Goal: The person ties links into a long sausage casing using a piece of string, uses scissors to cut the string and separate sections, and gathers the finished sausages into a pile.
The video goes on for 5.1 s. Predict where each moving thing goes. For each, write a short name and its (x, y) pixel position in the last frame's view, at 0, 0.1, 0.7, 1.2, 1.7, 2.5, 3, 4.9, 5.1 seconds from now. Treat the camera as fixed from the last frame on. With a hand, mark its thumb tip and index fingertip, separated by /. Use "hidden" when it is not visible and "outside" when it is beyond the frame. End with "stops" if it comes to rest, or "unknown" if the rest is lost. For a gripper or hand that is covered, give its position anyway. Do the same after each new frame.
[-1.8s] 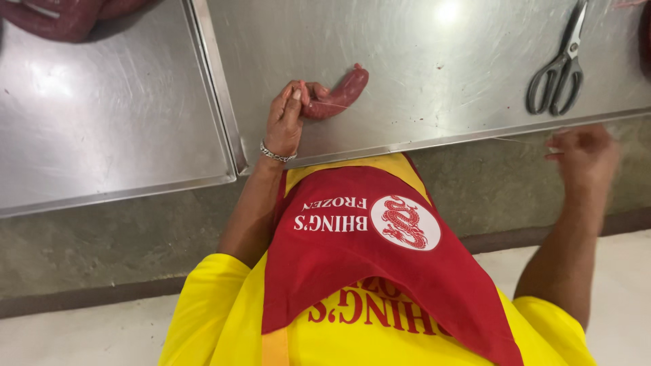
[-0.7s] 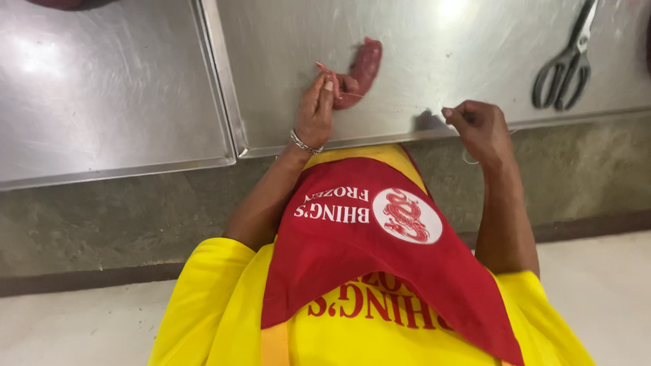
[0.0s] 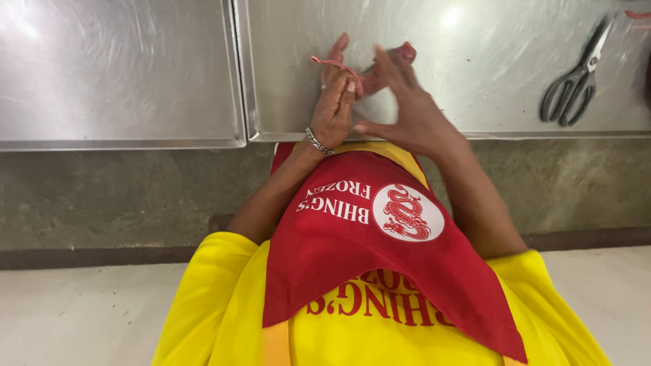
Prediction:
short red sausage: (382, 73) (384, 69) (383, 81) (377, 82) (396, 99) (350, 23) (342, 22) (327, 21) (314, 42)
thin white string: (358, 110) (376, 117) (443, 120) (389, 118) (449, 110) (459, 150) hidden hidden hidden
left hand: (351, 83)/(358, 89) (355, 89)/(368, 71) (344, 76)/(351, 91) (341, 75)/(349, 92) (369, 108)/(381, 113) (343, 75)/(348, 76) (345, 100)/(352, 89) (319, 75)/(331, 76) (316, 74)/(328, 68)
right hand: (359, 131)/(378, 47) (392, 132)/(406, 72) (515, 127)/(555, 109) (424, 121)/(420, 129) (517, 104)/(506, 116) (460, 152)/(457, 158) (370, 96)/(381, 58) unknown

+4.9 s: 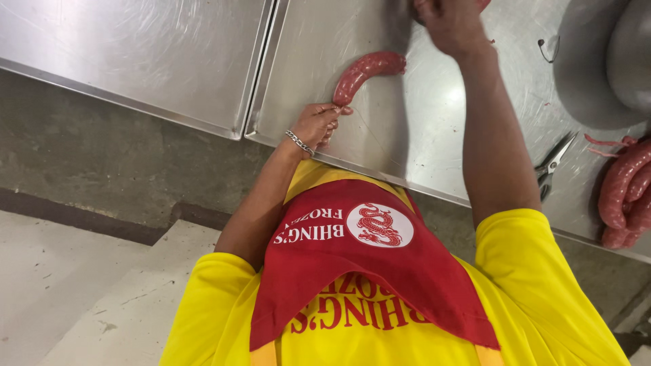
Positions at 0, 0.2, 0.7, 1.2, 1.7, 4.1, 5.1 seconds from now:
short red sausage: (364, 68) (347, 81) (373, 68) (371, 72) (366, 86) (394, 86) (399, 77)
long two-link red sausage: hidden (376, 11) (381, 26) (380, 28) (385, 40) (417, 33) (413, 35)
left hand: (339, 111)/(348, 115) (338, 109)/(350, 108) (334, 110)/(337, 117) (332, 104)/(336, 112) (324, 106)/(329, 110) (348, 106)/(353, 116) (357, 104)/(361, 111)

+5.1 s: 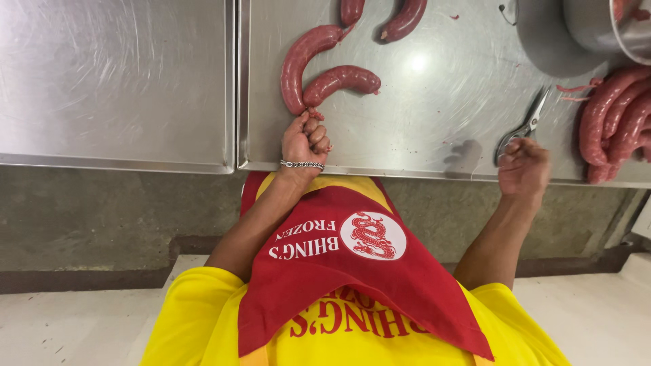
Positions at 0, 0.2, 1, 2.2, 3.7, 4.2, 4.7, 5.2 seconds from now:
short red sausage: (341, 77) (350, 83) (362, 79) (358, 85) (353, 102) (360, 103) (357, 107) (363, 118)
long two-link red sausage: (342, 34) (369, 36) (363, 24) (385, 55) (370, 74) (376, 75) stops
thin white string: (427, 140) (456, 118) (527, 130) (491, 127) (439, 157) (497, 175) (433, 193) (433, 185)
left hand: (307, 113)/(313, 120) (310, 103)/(320, 109) (325, 104)/(334, 111) (331, 109)/(337, 116) (317, 127)/(323, 135) (320, 129)/(323, 138) (320, 132)/(322, 140) (323, 136)/(326, 144)
right hand: (532, 145)/(529, 142) (492, 106)/(499, 90) (459, 56)/(456, 44) (388, 128)/(393, 55) (520, 156)/(518, 145) (354, 158)/(354, 138) (454, 206)/(450, 205) (491, 215)/(488, 225)

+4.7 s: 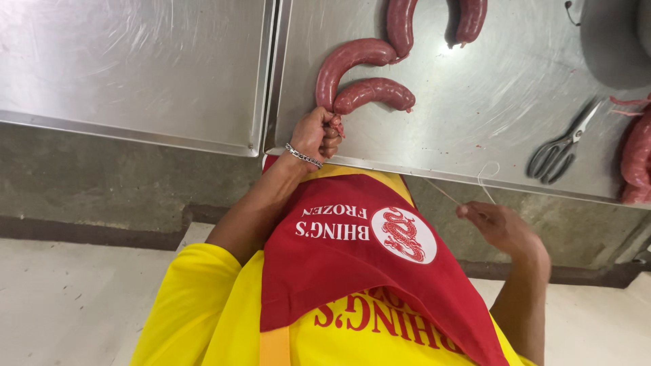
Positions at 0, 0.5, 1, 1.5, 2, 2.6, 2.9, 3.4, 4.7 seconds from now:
short red sausage: (373, 89) (378, 103) (379, 102) (376, 106) (345, 94) (321, 85) (321, 85) (347, 94) (340, 106)
long two-link red sausage: (398, 57) (397, 62) (407, 58) (391, 50) (377, 47) (360, 43) (360, 43) (373, 52) (356, 52)
thin white string: (444, 193) (444, 184) (444, 174) (427, 168) (418, 147) (288, 135) (294, 113) (346, 131) (407, 170)
left hand: (332, 113)/(332, 122) (334, 118)/(336, 126) (333, 106)/(340, 117) (333, 120)/(336, 125) (302, 94)/(305, 99) (315, 128)/(317, 99) (302, 101)/(270, 69) (288, 95)/(294, 101) (286, 106)/(290, 118)
right hand: (465, 211)/(461, 209) (503, 226)/(499, 236) (518, 191)/(513, 183) (492, 180)/(499, 168) (498, 189)/(498, 185) (315, 117)/(305, 112) (307, 140)/(301, 130) (399, 128)/(392, 125) (469, 211)/(474, 197)

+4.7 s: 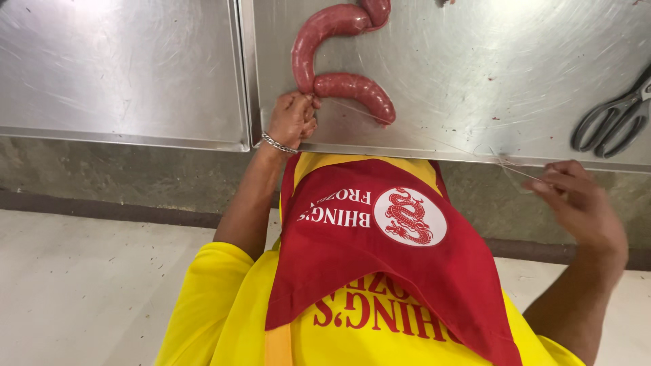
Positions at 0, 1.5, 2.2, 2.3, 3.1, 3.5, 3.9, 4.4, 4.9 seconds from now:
short red sausage: (359, 87) (338, 74) (375, 82) (374, 85) (390, 84) (402, 87) (435, 92) (438, 91) (433, 94)
long two-link red sausage: (371, 23) (359, 11) (368, 13) (368, 15) (366, 17) (370, 13) (402, 16) (409, 14) (393, 9)
thin white string: (448, 145) (356, 109) (338, 115) (343, 118) (396, 128) (475, 167) (424, 130) (434, 142) (479, 217)
left hand: (309, 95)/(315, 107) (334, 141)/(335, 107) (328, 96)/(323, 94) (329, 94)/(330, 99) (335, 115)/(341, 119) (348, 115)/(347, 125) (376, 116)/(380, 132) (384, 114)/(386, 123) (365, 95)/(363, 106)
right hand: (531, 185)/(539, 168) (355, 94)/(342, 82) (353, 134)/(350, 127) (356, 134)/(355, 126) (441, 159)/(444, 146) (536, 191)/(527, 196) (452, 137)/(475, 97) (451, 181)/(452, 162) (533, 286)/(526, 277)

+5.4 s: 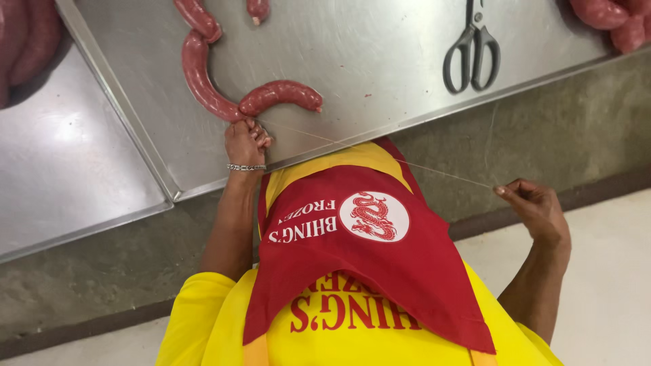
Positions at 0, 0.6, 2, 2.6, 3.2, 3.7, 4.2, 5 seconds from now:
short red sausage: (280, 91) (284, 81) (290, 74) (171, 151) stops
long two-link red sausage: (206, 38) (211, 31) (248, 20) (126, 92) stops
thin white string: (412, 165) (375, 100) hidden hidden hidden (412, 114) hidden hidden
black-handled scissors: (474, 37) (474, 37) (243, 111) (308, 78) (338, 63) stops
small sausage casing scrap: hidden hidden (268, 111) (286, 121) (299, 95) (338, 59) outside outside
left hand: (246, 116)/(251, 122) (243, 118)/(256, 122) (247, 115)/(255, 125) (267, 122)/(275, 131) (286, 106)/(301, 99) (350, 66)/(352, 72) outside (392, 32)/outside
right hand: (504, 191)/(506, 197) (478, 57)/(495, 42) (300, 124)/(309, 105) (348, 92)/(356, 81) (316, 128)/(305, 104) (429, 113)/(423, 116) (457, 119)/(453, 116) (427, 19)/(420, 5)

